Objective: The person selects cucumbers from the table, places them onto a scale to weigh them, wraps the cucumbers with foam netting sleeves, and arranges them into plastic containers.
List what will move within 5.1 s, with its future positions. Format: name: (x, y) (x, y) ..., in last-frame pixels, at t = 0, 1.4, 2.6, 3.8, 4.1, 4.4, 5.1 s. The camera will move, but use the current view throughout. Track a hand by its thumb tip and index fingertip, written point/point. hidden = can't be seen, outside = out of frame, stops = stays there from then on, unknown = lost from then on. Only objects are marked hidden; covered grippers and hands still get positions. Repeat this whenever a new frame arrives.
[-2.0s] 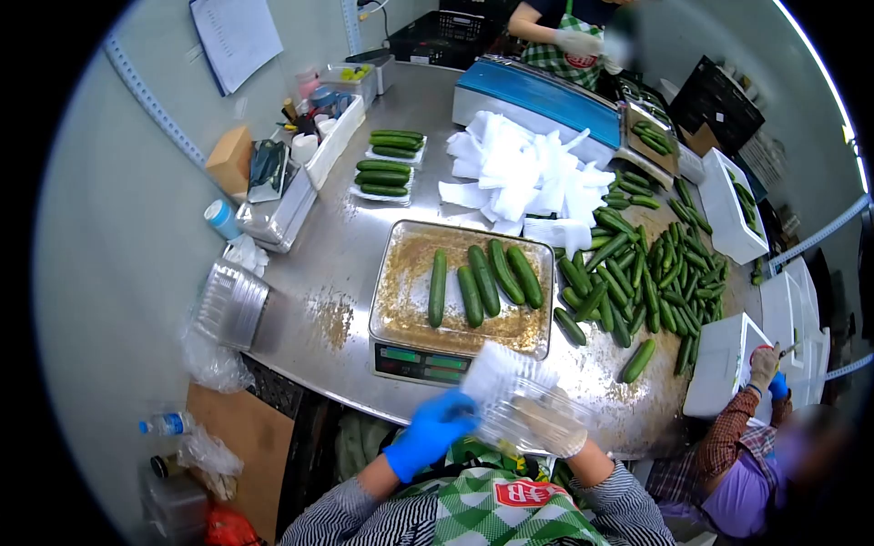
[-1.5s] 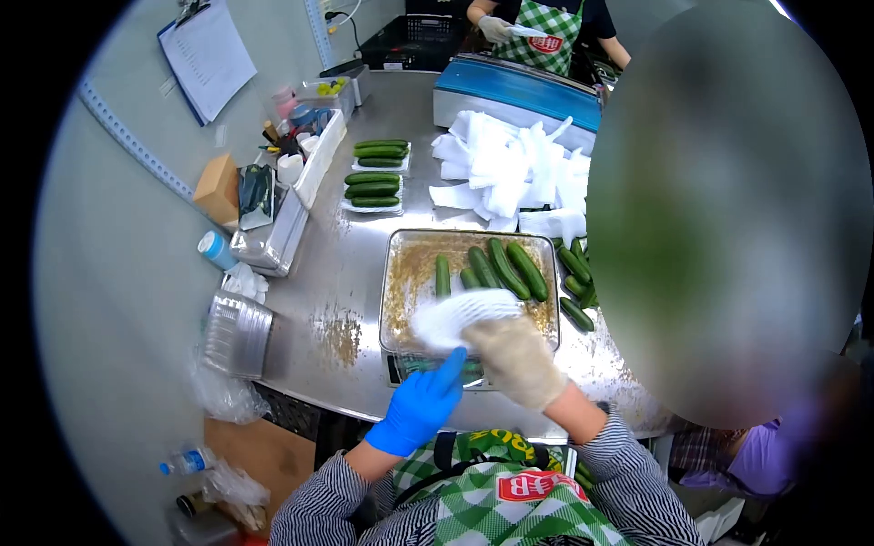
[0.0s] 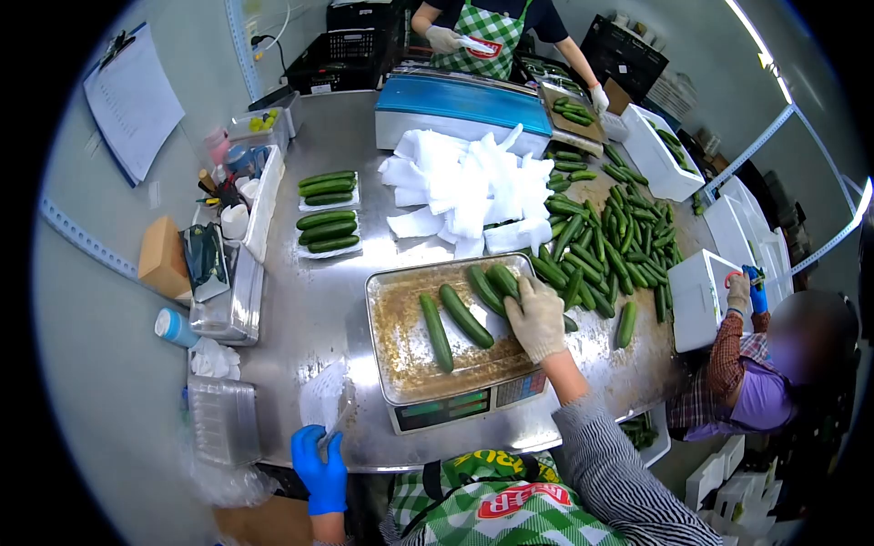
clear plastic tray: (325, 407) hidden (404, 363) (435, 370) stops
white foam netting sleeve: (324, 396) hidden (405, 356) (419, 349) (429, 363) stops
green cucumber: (436, 332) (436, 332) (436, 332) (435, 334) (440, 334) (439, 337) (444, 348)
green cucumber: (486, 291) (468, 298) (520, 269) (443, 367) stops
green cucumber: (508, 284) (478, 295) (528, 266) (431, 351) (438, 354) (428, 351) (428, 351)
right hand: (513, 302)/(525, 278) (467, 343)/(469, 313) (531, 298)/(522, 249) (459, 379)/(450, 324) (466, 345)/(474, 330) (465, 345)/(473, 333) (453, 354)/(464, 342)

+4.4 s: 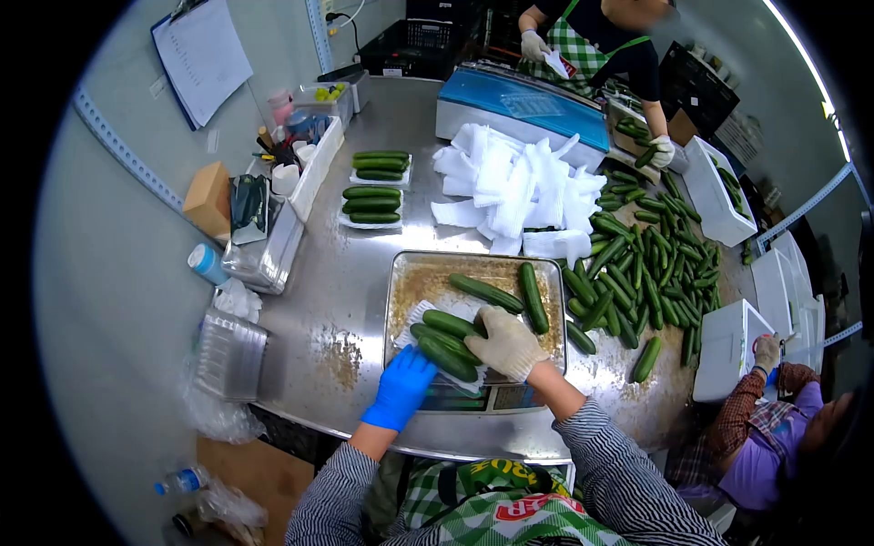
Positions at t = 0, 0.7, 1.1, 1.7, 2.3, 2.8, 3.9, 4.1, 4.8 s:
clear plastic tray: (442, 358) (442, 358) (438, 343) stops
green cucumber: (486, 292) (486, 292) (486, 292) (486, 292) (472, 273) (390, 319) (443, 330) stops
green cucumber: (533, 298) (533, 298) (533, 298) (538, 275) (539, 293) (458, 303) (468, 288) (454, 304) (442, 324)
left hand: (424, 375)/(433, 360) (426, 375)/(430, 365) (423, 369)/(424, 357) (426, 360)/(423, 340) (436, 279)/(438, 266) (351, 337)/(361, 325) (403, 326)/(399, 320) (405, 342)/(403, 323) (402, 347)/(402, 326)
right hand: (471, 336)/(484, 327) (456, 341)/(473, 334) (457, 340)/(465, 310) (522, 312)/(530, 277) (550, 309)/(538, 297) (483, 330)/(493, 302) (496, 305)/(487, 296) (482, 320)/(480, 298) (478, 314)/(487, 316)

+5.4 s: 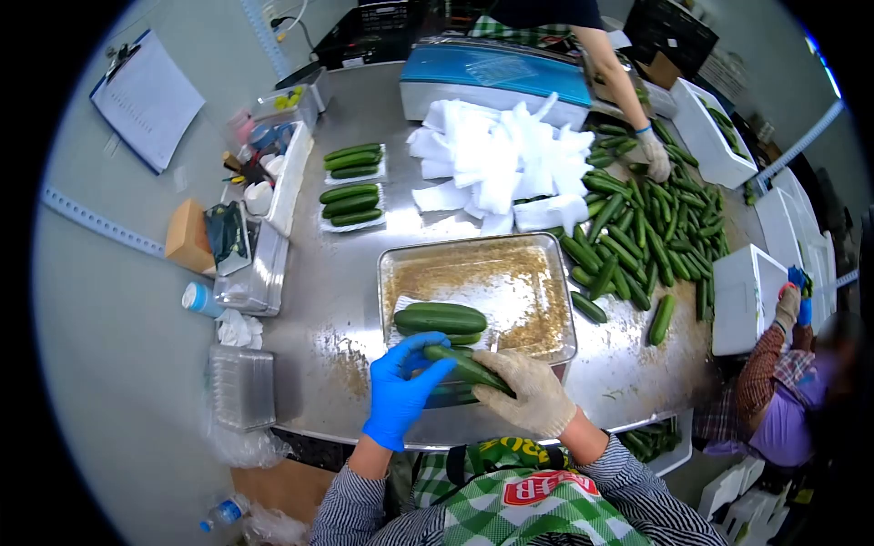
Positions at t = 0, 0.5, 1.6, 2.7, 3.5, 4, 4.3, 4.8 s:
green cucumber: (468, 370) (586, 401) hidden hidden hidden hidden hidden hidden
green cucumber: hidden hidden hidden (696, 223) (661, 261) (657, 265) (668, 284) (651, 307)
green cucumber: hidden hidden hidden hidden hidden hidden (641, 187) (602, 243)
left hand: (443, 362)/(441, 336) (559, 388)/(564, 352) (607, 396)/(609, 394) (640, 297)/(633, 291) (610, 286)/(612, 291) (613, 296)/(606, 289) (617, 317)/(610, 312) (578, 324)/(587, 328)
right hand: (478, 392)/(479, 356) (575, 419)/(595, 392) (673, 373)/(682, 364) (658, 265)/(659, 253) (640, 231)/(643, 224) (622, 218)/(634, 204) (648, 197)/(651, 195) (648, 247)/(632, 247)

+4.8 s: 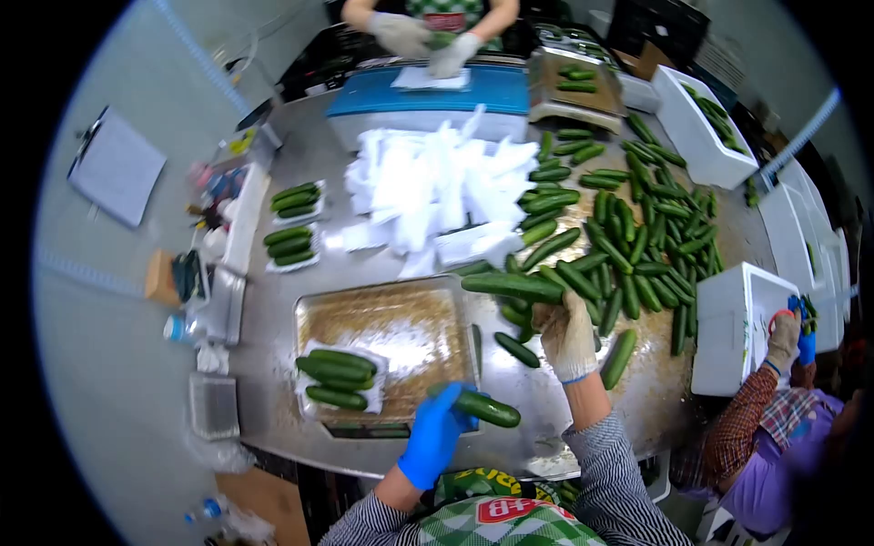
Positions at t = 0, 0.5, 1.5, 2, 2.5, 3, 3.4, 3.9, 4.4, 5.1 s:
green cucumber: (475, 404) (318, 505) (304, 434) (303, 417) (303, 417) (303, 417) (343, 389) (282, 405) (320, 384) (329, 373)
green cucumber: (512, 285) (379, 353) (379, 353) (369, 316) (525, 290) hidden hidden hidden hidden hidden
left hand: (451, 387)/(470, 389) (388, 456)/(411, 457) (392, 458)/(408, 456) (394, 466)/(409, 465) (420, 494)/(426, 485) (400, 488)/(406, 479) (300, 419)/(306, 412) (289, 396)/(293, 380) (297, 384)/(281, 352) (317, 369)/(302, 342)
right hand: (568, 290)/(547, 290) (453, 381)/(453, 363) (408, 408)/(413, 380) (395, 324)/(401, 302) (527, 307)/(552, 298) (474, 327)/(488, 304) (418, 377)/(429, 353) (315, 421)/(316, 398) (348, 406)/(373, 380) (352, 376)/(375, 356)

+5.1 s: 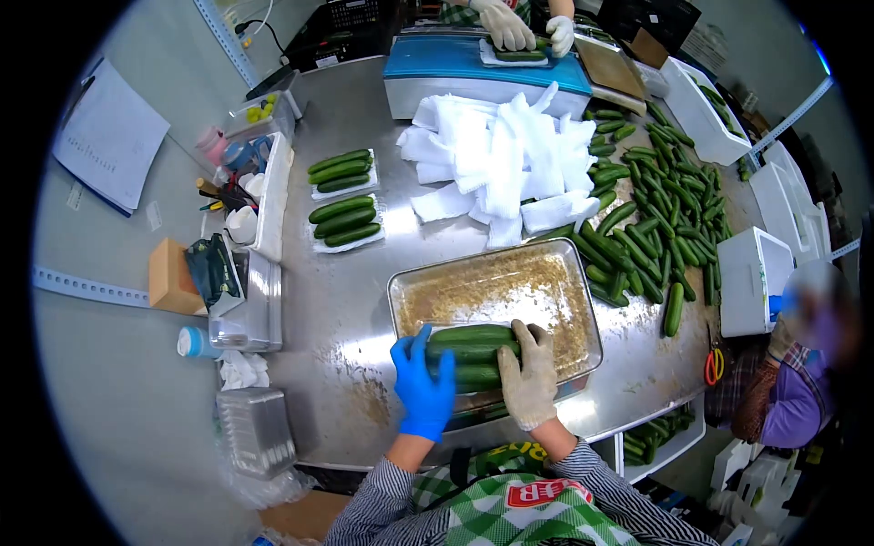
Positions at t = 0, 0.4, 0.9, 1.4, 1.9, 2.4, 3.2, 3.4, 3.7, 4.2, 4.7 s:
clear plastic tray: (471, 363) (405, 317) (337, 275) (348, 279) (360, 256) (347, 225) stops
white foam netting sleeve: (471, 359) (407, 313) (339, 274) (349, 278) (363, 256) (347, 225) stops
green cucumber: (474, 379) (410, 335) (343, 286) (356, 291) (361, 272) (350, 235) stops
green cucumber: (472, 337) (402, 290) (332, 256) (344, 260) (354, 242) (343, 211) stops
green cucumber: (470, 355) (400, 304) (331, 272) (347, 276) (358, 256) (345, 223) stops
green cucumber: hidden hidden hidden hidden hidden hidden (716, 190) (711, 193) (723, 221) hidden hidden
green cucumber: hidden hidden hidden hidden hidden hidden (668, 233) (669, 237) (658, 236) (672, 276) (679, 287)
left hand: (450, 354)/(426, 326) (382, 308)/(360, 290) (315, 262)/(307, 260) (329, 269)/(313, 261) (366, 284)/(345, 242) (356, 248)/(340, 204) (670, 210)/(663, 212) (678, 218)/(678, 225) (669, 226)/(665, 231) (685, 273)/(679, 275) (692, 282)/(685, 286)
right hand: (501, 352)/(520, 325) (427, 301)/(445, 264) (336, 254)/(356, 240) (358, 258)/(374, 247) (488, 245)/(491, 220) (652, 333)/(651, 323) (694, 227)/(692, 213) (698, 200)/(702, 202) (724, 240)/(719, 239) (726, 354)/(718, 364) (715, 282)/(719, 276)

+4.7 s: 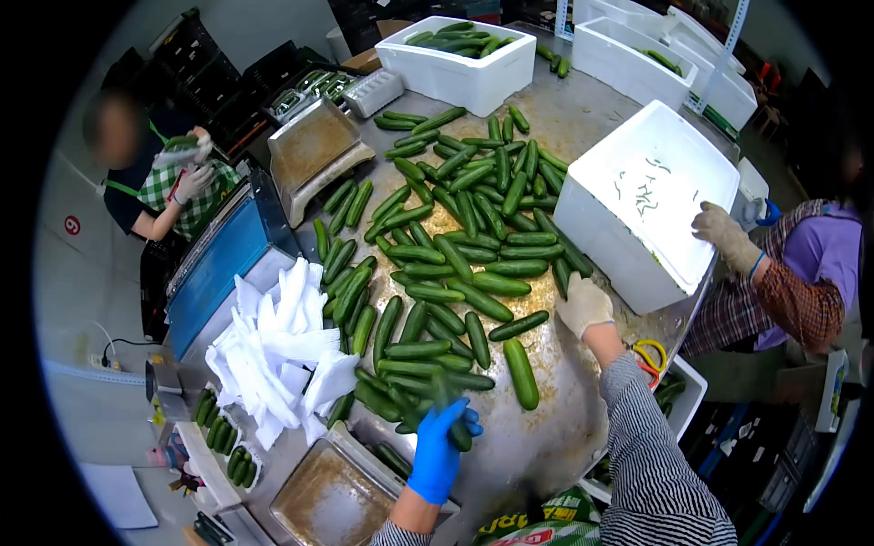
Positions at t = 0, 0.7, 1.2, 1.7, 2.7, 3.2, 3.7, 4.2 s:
green cucumber: (452, 412) (400, 360) (383, 381) (319, 521) (319, 531) stops
green cucumber: (561, 277) (408, 347) (401, 373) (326, 512) (324, 524) stops
green cucumber: hidden hidden (422, 380) (330, 497) (327, 516) stops
green cucumber: hidden hidden (433, 261) (392, 349) (328, 504) stops
green cucumber: hidden hidden (443, 264) (400, 345) (326, 491) (334, 507) (334, 507) (332, 492)
left hand: (458, 405)/(465, 401) (398, 343)/(407, 335) (386, 367)/(389, 356) (318, 513)/(297, 508) (337, 536)/(312, 531) outside outside outside
right hand: (564, 293)/(568, 277) (436, 319)/(432, 304) (434, 287)/(452, 269) (339, 465)/(333, 452) (335, 514)/(321, 500) (450, 516)/(449, 506) outside/(368, 542) (344, 504)/(332, 481)

